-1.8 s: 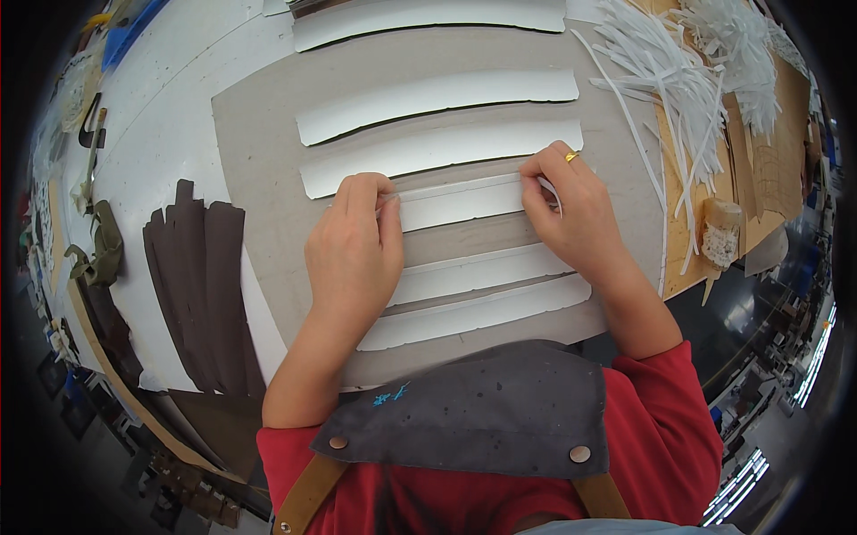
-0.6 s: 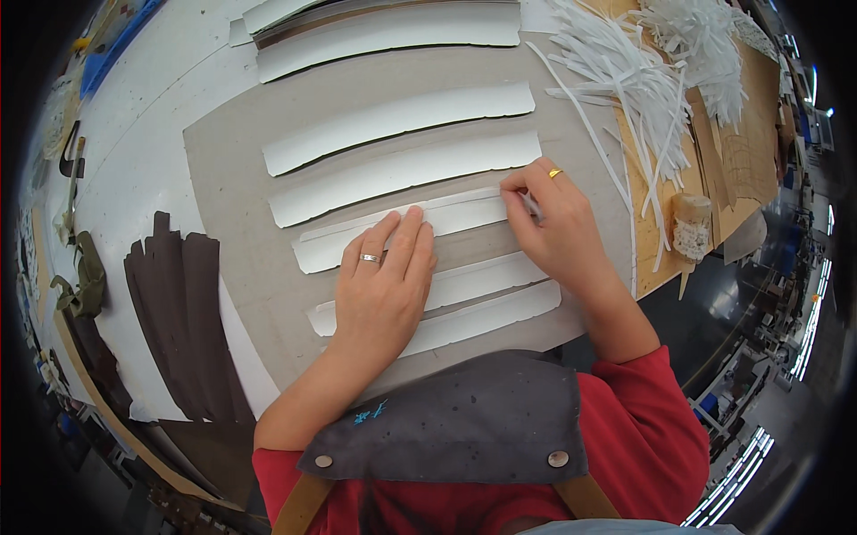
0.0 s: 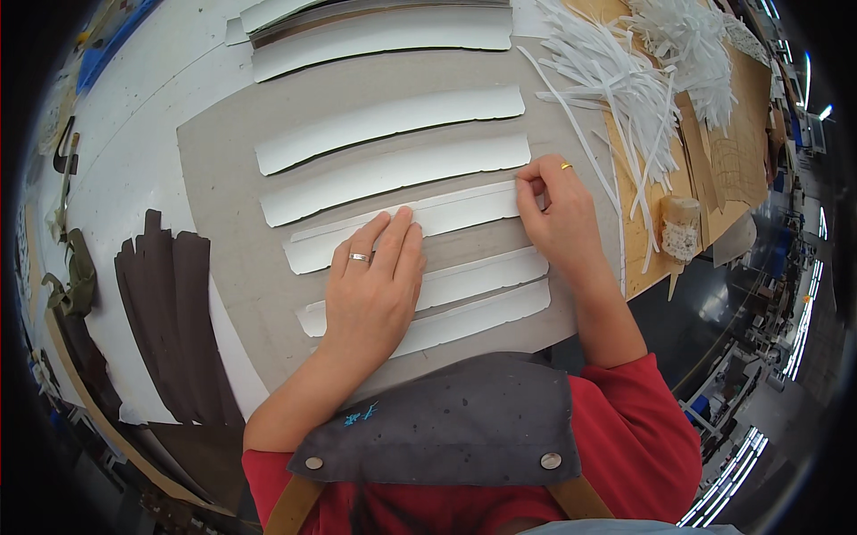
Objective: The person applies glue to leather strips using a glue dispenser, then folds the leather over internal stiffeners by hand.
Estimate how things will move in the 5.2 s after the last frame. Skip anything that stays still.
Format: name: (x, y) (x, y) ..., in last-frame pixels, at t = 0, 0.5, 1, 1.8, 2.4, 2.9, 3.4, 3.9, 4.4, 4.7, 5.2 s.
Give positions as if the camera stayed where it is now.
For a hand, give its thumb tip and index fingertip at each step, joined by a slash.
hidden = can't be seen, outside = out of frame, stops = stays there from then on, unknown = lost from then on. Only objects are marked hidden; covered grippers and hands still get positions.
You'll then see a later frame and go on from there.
white-backed leather strip: (411, 218) (407, 223) (400, 225) (406, 223) (404, 223) (403, 225) (413, 233) (425, 264) stops
white-backed leather strip: (395, 169) (395, 169) (395, 169) (395, 169) (395, 169) (395, 169) (395, 169) (396, 164) (397, 213) (394, 218) (397, 220)
thin white stiffener strip: (411, 205) (404, 207) (397, 210) (404, 207) (402, 207) (400, 208) (410, 218) (429, 243) (429, 243) hidden hidden
thin white stiffener strip: hidden hidden hidden hidden hidden hidden hidden (585, 109) (546, 195) (445, 214) (403, 205)
left hand: (412, 261)/(413, 227) (385, 286)/(383, 252) (310, 250)/(306, 230) (316, 260)/(312, 254) (306, 243)/(297, 239) (291, 258)/(285, 248) (320, 283)/(322, 256) (360, 239)/(364, 197) (367, 269)/(365, 224) (378, 251)/(380, 221) (337, 222)/(341, 212)
right hand: (525, 185)/(529, 178) (438, 229)/(414, 205) (406, 236)/(357, 241) (412, 250)/(359, 243) (416, 249)/(367, 224) (399, 248)/(347, 226) (466, 233)/(445, 214) (568, 121)/(574, 112) (563, 157)/(548, 141) (442, 220)/(441, 206) (451, 201)/(452, 193)

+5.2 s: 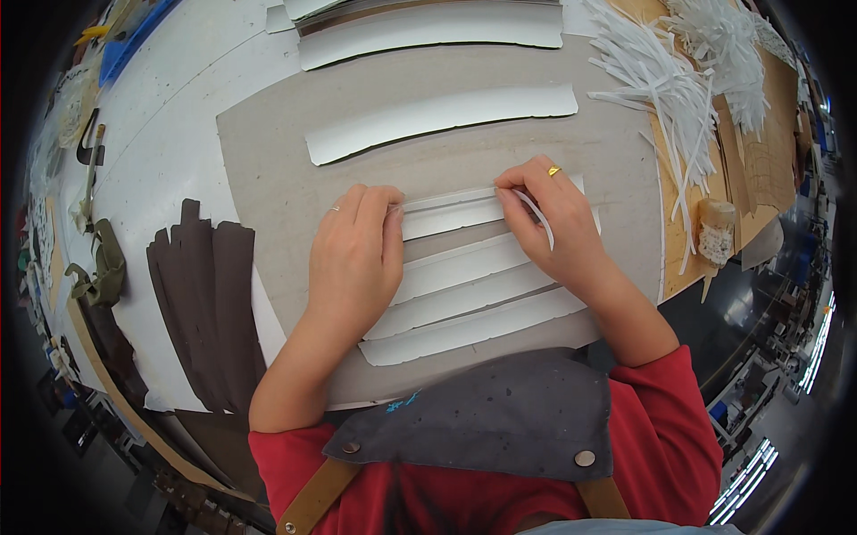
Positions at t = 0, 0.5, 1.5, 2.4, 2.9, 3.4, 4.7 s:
thin white stiffener strip: (458, 199) (452, 198) (448, 198) (452, 195) (449, 192) (447, 192) (442, 191)
left hand: (390, 214)/(395, 204) (387, 214)/(387, 207) (436, 248)/(447, 218) (439, 247)/(443, 215) (352, 234)/(347, 207) (346, 243)/(340, 238) (367, 260)/(359, 235)
right hand: (505, 197)/(507, 189) (504, 192)/(506, 189) (517, 192)/(521, 187) (564, 178)/(567, 178) (458, 227)/(439, 209) (444, 240)/(406, 224) (493, 213)/(477, 191)

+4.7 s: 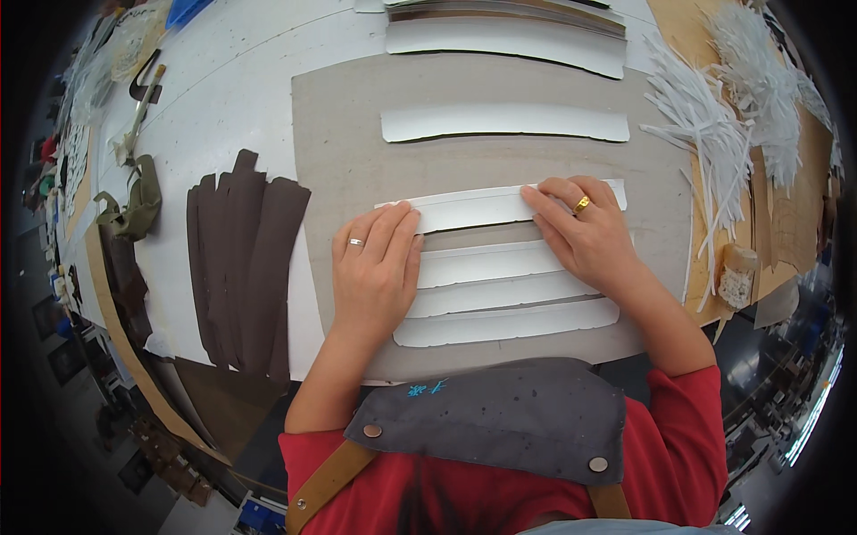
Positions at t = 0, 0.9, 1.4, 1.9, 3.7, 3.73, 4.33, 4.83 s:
white-backed leather strip: (495, 206) (510, 268) stops
white-backed leather strip: (506, 119) (507, 120) (497, 189) (519, 194) (495, 197) stops
thin white stiffener strip: (495, 191) (509, 254) stops
thin white stiffener strip: hidden (674, 139) (685, 145) (682, 174) (491, 183) stops
left hand: (415, 242)/(412, 216) (437, 153)/(452, 142) (428, 231)/(450, 202) (512, 226)/(523, 179) (430, 196)/(431, 190) (430, 195)/(431, 190) (461, 215)/(468, 195) (469, 230)/(481, 205)
right hand: (539, 220)/(529, 196) (680, 151)/(677, 141) (688, 152)/(689, 145) (705, 164)/(690, 90) (517, 180)/(523, 176) (517, 180)/(523, 176) (514, 178)/(523, 176) (596, 172)/(597, 168)

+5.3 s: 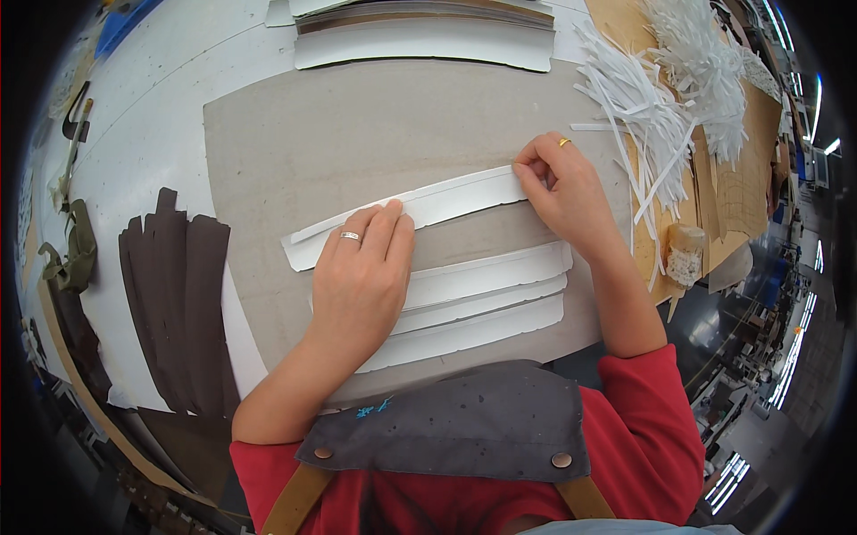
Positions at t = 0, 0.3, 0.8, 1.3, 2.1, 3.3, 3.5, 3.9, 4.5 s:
white-backed leather strip: (416, 209) (409, 209) (409, 211) (412, 205) (411, 183) (441, 353) (328, 325) (201, 321) hidden
thin white stiffener strip: (414, 195) (404, 196) (401, 200) (404, 194) (407, 172) hidden hidden hidden hidden
left hand: (396, 243)/(402, 217) (404, 262)/(407, 232) (340, 278)/(330, 247) (343, 270)/(333, 245) (385, 235)/(361, 178) (392, 389)/(400, 376) (273, 389)/(262, 369) (191, 387)/(169, 381) (409, 304)/(410, 278)
right hand: (523, 166)/(528, 163) (524, 174)/(527, 149) (406, 229)/(358, 212) (413, 223)/(362, 208) (428, 201)/(407, 148) (520, 346)/(493, 346) (439, 282)/(419, 261) (232, 152)/(228, 135) (412, 56)/(416, 13)

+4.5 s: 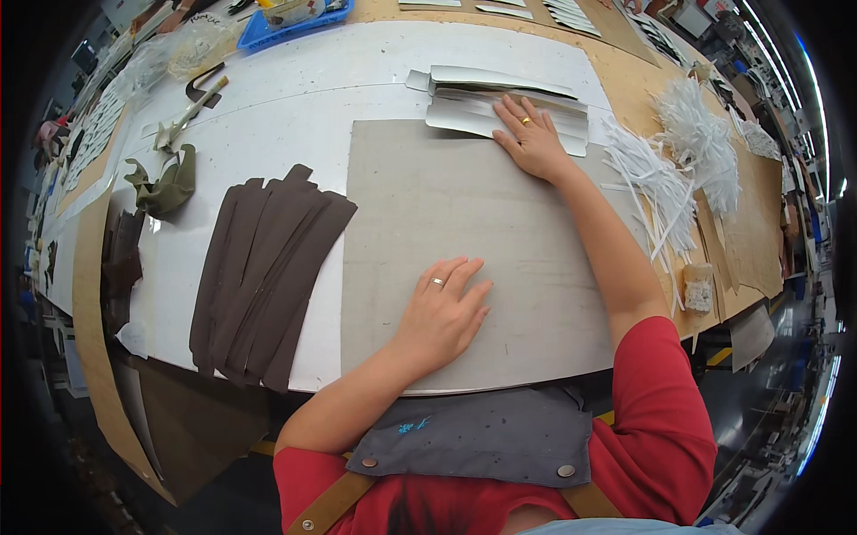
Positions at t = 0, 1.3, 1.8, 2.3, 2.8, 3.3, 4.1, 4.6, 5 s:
white-backed leather strip: hidden (517, 179) (517, 179) (517, 179) (517, 179) (506, 185) (509, 203) stops
white-backed leather strip: hidden (537, 236) (537, 236) (537, 236) (519, 266) (516, 275) stops
white-backed leather strip: hidden (494, 274) (496, 274) (506, 257) (514, 217) (515, 225) (512, 236) stops
white-backed leather strip: hidden (487, 278) (500, 287) (510, 322) stops
brown paper strip: hidden (516, 116) (516, 116) (516, 116) (516, 116) (516, 116) (507, 118) (659, 91) (719, 245)
left hand: (480, 308)/(485, 283) (458, 298)/(470, 276) (482, 329)/(500, 301) (488, 364)/(500, 331) (506, 318)/(511, 279) (503, 271)/(508, 233) (498, 277)/(500, 243) (484, 271)/(489, 239) (490, 271)/(495, 236)
right hand: (495, 135)/(498, 106) (510, 269)/(510, 262) (504, 270)/(499, 263) (512, 251)/(508, 244) (537, 220)/(536, 211) (519, 184)/(519, 178) (519, 121)/(512, 119) (676, 121)/(677, 107) (726, 263)/(727, 255)

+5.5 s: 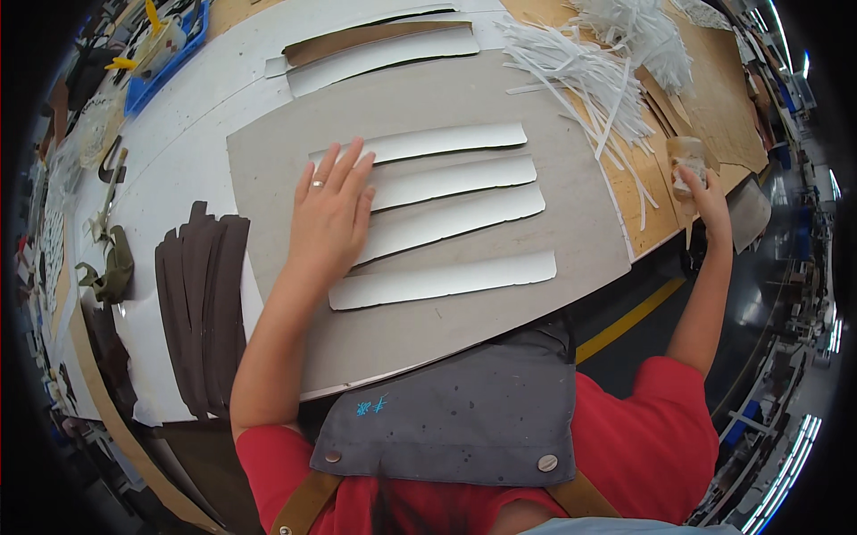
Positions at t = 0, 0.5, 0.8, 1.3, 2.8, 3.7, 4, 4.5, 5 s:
white-backed leather strip: (418, 143) (404, 142) (408, 140) (395, 145) stops
glue squeeze bottle: (687, 166) (648, 77) (453, 31) (299, 77) (435, 50) (615, 36) (516, 15) (289, 123) (305, 136)
left hand: (366, 191)/(368, 157) (328, 189)/(326, 159) (337, 208)/(332, 183) (355, 207)/(339, 181) (348, 210)/(336, 181) (343, 211)/(332, 182) (376, 241)/(361, 207) (399, 244)/(372, 207) (399, 244)/(374, 207)
right hand: (683, 168)/(684, 168) (684, 79)/(637, 67) (508, 28)/(465, 33) (318, 97)/(325, 62) (443, 83)/(455, 34) (645, 32)/(616, 36) (569, 9)/(531, 11) (319, 150)/(314, 97) (331, 181)/(329, 94)

